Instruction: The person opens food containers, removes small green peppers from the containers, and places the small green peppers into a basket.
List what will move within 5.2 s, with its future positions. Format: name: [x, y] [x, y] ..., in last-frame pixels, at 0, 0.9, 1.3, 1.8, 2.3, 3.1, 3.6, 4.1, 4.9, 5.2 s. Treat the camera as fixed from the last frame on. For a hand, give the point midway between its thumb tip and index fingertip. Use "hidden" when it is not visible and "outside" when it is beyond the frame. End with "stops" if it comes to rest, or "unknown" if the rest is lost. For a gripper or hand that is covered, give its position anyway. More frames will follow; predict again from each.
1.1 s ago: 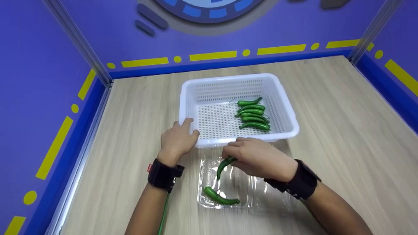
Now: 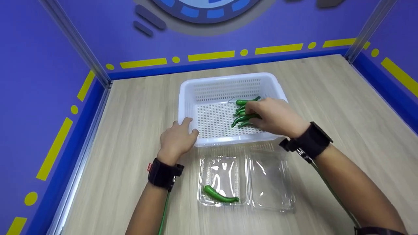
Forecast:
slender dark green pepper: [244, 119] [252, 124] [252, 124] [253, 124] [251, 126] [255, 125] stops
right hand: [252, 122] [264, 122] [262, 121] [263, 124] [260, 127] [256, 122] [255, 111] [252, 118] [225, 183] [224, 185]

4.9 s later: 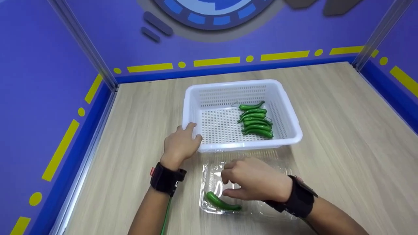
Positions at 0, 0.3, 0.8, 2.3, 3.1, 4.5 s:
curved bright green pepper: [221, 204] [221, 204] [220, 204] [221, 195] [231, 171] [257, 126]
right hand: [228, 190] [227, 193] [225, 199] [232, 198] [244, 176] [267, 132]

